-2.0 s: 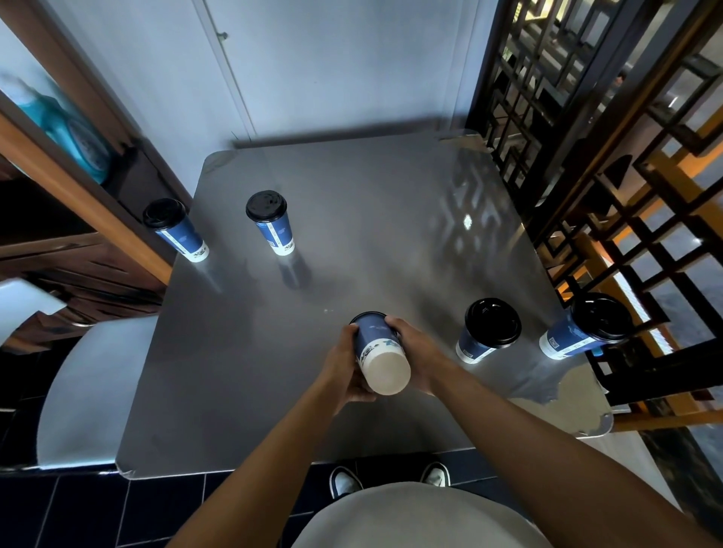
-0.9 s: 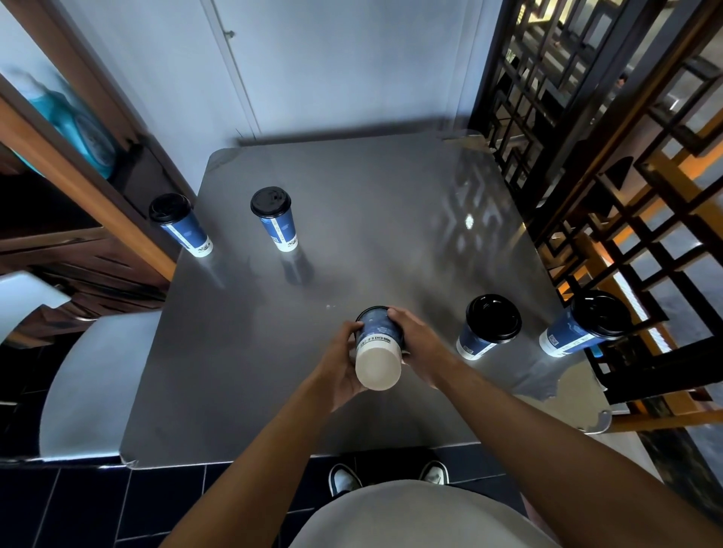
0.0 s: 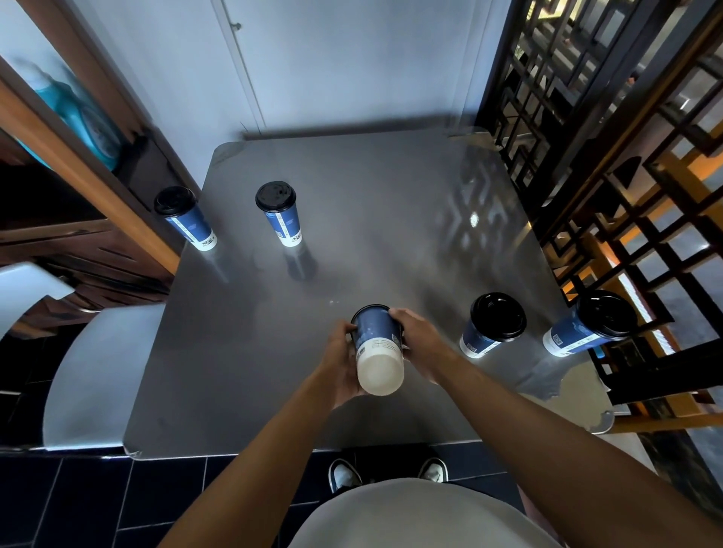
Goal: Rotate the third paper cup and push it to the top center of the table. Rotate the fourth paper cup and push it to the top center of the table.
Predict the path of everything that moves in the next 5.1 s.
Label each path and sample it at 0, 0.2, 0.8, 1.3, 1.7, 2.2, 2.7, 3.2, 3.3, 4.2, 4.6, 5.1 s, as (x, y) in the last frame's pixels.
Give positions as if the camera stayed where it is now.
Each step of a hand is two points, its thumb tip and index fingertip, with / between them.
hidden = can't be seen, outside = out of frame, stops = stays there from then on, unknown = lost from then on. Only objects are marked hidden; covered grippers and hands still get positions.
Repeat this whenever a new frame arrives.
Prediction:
blue paper cup with black lid: (377, 348) (378, 348) (375, 349) (380, 348) (374, 349) (367, 291) (372, 230) (371, 211) (371, 213) (366, 208) stops
left hand: (356, 327)/(380, 345) (365, 315)/(380, 350) (362, 320)/(388, 346) (363, 327)/(387, 341) (370, 323)/(370, 334) (362, 319)/(356, 288) (365, 250)/(358, 225) (363, 227)/(362, 207) (363, 230)/(364, 208) (348, 252)/(343, 241) (359, 272)/(367, 255) (427, 315)/(435, 287)
right hand: (391, 311)/(382, 318) (389, 313)/(381, 320) (391, 308)/(383, 316) (389, 306)/(381, 314) (380, 312)/(379, 308) (363, 321)/(372, 280) (367, 247)/(377, 213) (371, 224)/(378, 199) (371, 225)/(379, 203) (396, 227)/(402, 213) (405, 238)/(406, 223) (466, 272)/(463, 262)

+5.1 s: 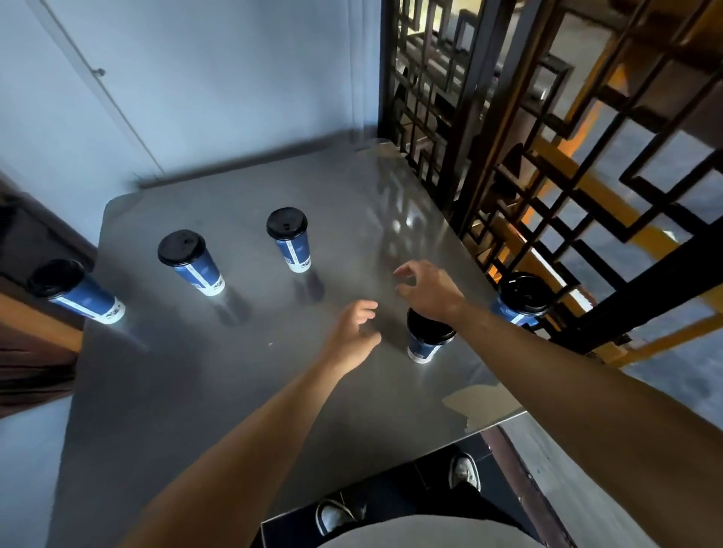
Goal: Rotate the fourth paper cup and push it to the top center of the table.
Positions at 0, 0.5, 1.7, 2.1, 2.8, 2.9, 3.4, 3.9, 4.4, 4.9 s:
blue paper cup with black lid: (427, 334) (432, 326) (429, 352) (421, 353) (411, 350) (414, 356) (413, 361) (415, 372) (418, 361) (423, 360)
left hand: (375, 341)/(376, 309) (438, 349)/(423, 302) (430, 317)/(415, 327) (432, 366)/(399, 328) (436, 368)/(412, 344) (436, 370)/(418, 352) (436, 365)/(417, 349) (439, 375)/(418, 354) (440, 366)/(424, 357) (412, 328)/(392, 327)
right hand: (401, 289)/(396, 279) (455, 315)/(434, 304) (435, 311)/(428, 321) (430, 304)/(422, 307) (413, 316)/(404, 315) (408, 321)/(401, 321) (400, 344)/(411, 336) (398, 338)/(399, 338) (408, 311)/(400, 317) (415, 308)/(407, 327)

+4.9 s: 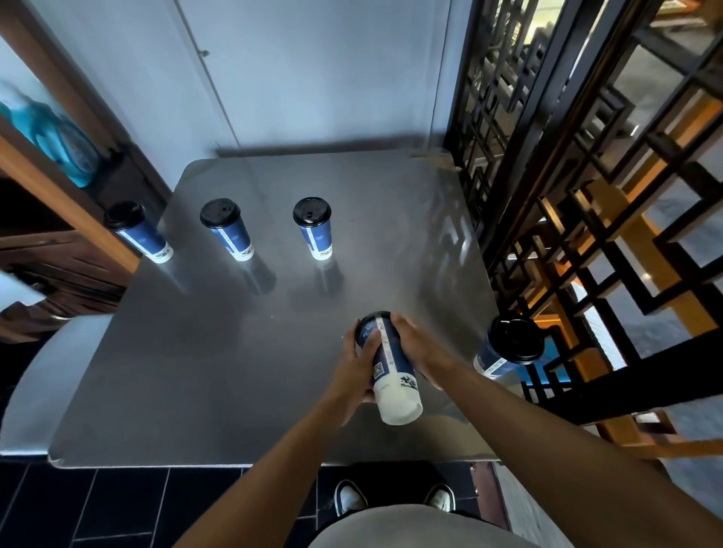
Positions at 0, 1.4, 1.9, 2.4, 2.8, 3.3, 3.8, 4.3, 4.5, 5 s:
blue paper cup with black lid: (389, 366) (391, 357) (390, 354) (388, 355) (388, 362) (387, 356) (390, 354) (379, 352) (384, 354) (393, 363)
left hand: (377, 330)/(368, 325) (394, 326)/(399, 344) (381, 326)/(392, 352) (380, 328)/(393, 348) (395, 325)/(392, 342) (391, 320)/(387, 344) (379, 333)/(389, 350) (372, 331)/(384, 341) (371, 332)/(387, 345) (384, 336)/(384, 351)
right hand: (392, 313)/(382, 329) (407, 317)/(397, 329) (404, 318)/(394, 331) (402, 315)/(394, 326) (397, 314)/(390, 325) (398, 316)/(391, 325) (401, 314)/(392, 324) (400, 318)/(389, 328) stops

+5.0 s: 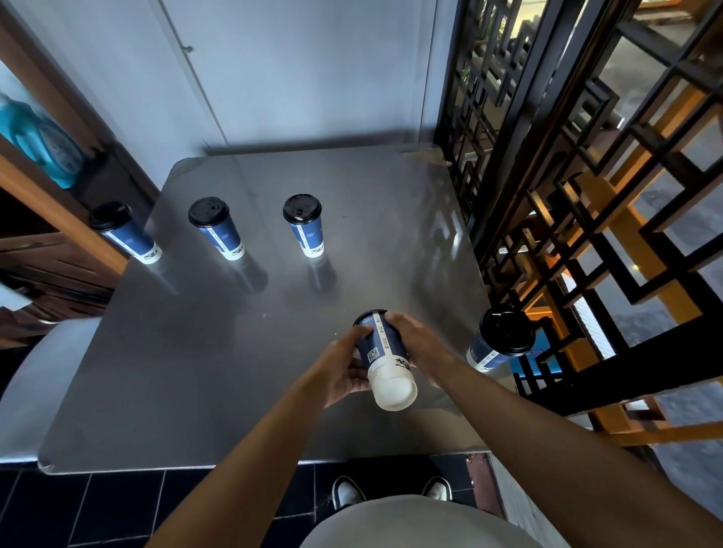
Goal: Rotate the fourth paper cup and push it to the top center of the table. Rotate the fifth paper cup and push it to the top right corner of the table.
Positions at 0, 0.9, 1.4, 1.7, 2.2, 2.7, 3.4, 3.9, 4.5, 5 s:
blue paper cup with black lid: (384, 359) (385, 268) (385, 221) stops
blue paper cup with black lid: (500, 340) (500, 340) (500, 340) (500, 340) (500, 340) (500, 340) (510, 340) (490, 372) (450, 361) (447, 346)
left hand: (374, 333)/(375, 348) (381, 286)/(369, 259) (384, 237)/(371, 213) (382, 242)/(371, 222) (379, 267)/(362, 256) (407, 304)/(407, 286) (495, 361)/(506, 313) (482, 332)/(470, 316) (457, 341)/(435, 314) (455, 380)/(436, 333)
right hand: (387, 316)/(381, 323) (376, 290)/(389, 255) (382, 233)/(390, 208) (383, 239)/(389, 216) (403, 249)/(411, 227) (450, 257)/(456, 245) (522, 369)/(519, 326) (491, 337)/(478, 332) (465, 334)/(460, 318) (471, 341)/(460, 321)

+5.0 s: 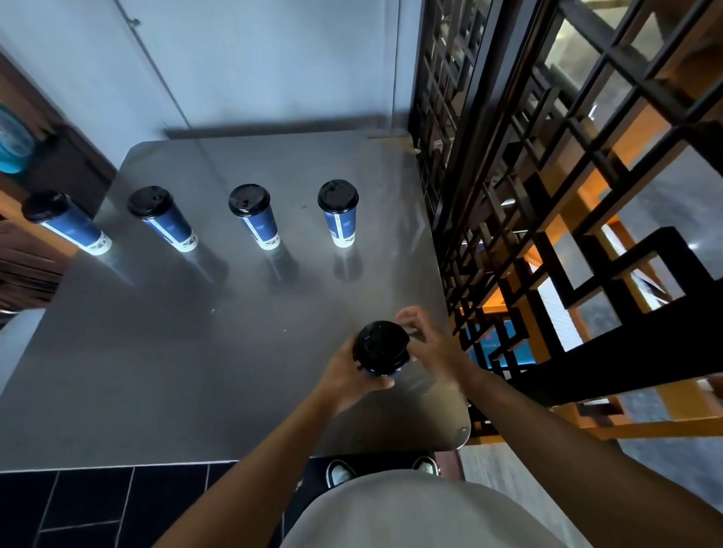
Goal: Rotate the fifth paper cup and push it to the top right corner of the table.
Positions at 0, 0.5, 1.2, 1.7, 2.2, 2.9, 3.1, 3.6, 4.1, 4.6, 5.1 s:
blue paper cup with black lid: (381, 350) (375, 368) (370, 368) (366, 368) (382, 361) (376, 356) (376, 362) (372, 341) stops
left hand: (390, 384)/(377, 335) (391, 390)/(383, 361) (392, 388)/(381, 352) (384, 377)/(373, 349) (368, 316)/(372, 326) (368, 319)/(382, 341) (373, 314)/(381, 353) (358, 305)/(377, 326) (373, 305)/(371, 320) (363, 301)/(379, 321) (363, 310)/(376, 328)
right hand: (402, 346)/(395, 325) (333, 339)/(348, 322) (334, 341)/(346, 329) (353, 324)/(350, 321) (382, 319)/(384, 317) (374, 320)/(365, 334) (374, 322)/(367, 334) (380, 311)/(371, 320) (381, 301)/(376, 307) (386, 303)/(378, 309) (379, 298)/(374, 306)

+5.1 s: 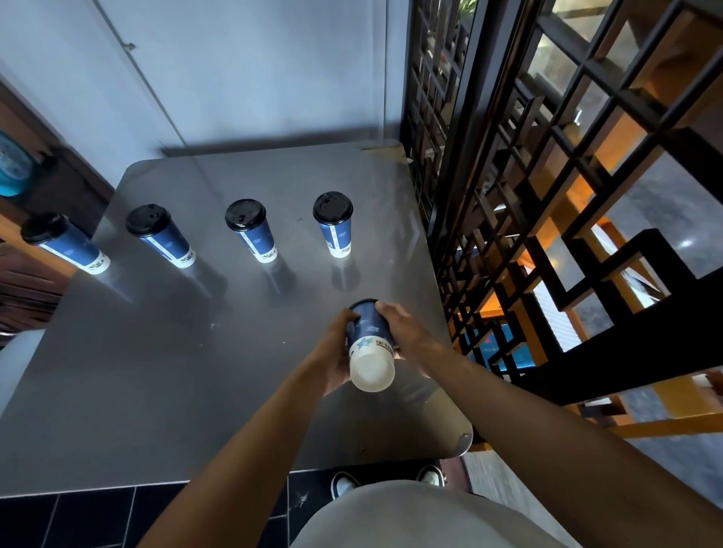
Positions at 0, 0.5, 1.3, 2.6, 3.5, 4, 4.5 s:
left hand: (361, 317)/(375, 334) (367, 307)/(378, 341) (366, 316)/(382, 339) (371, 319)/(375, 338) (361, 306)/(354, 326) (347, 320)/(367, 330) (368, 322)/(371, 335)
right hand: (377, 303)/(373, 311) (382, 305)/(375, 311) (382, 312)/(376, 319) (383, 316)/(377, 317) (377, 309)/(369, 317) (376, 310)/(370, 307) (376, 321)/(372, 333)

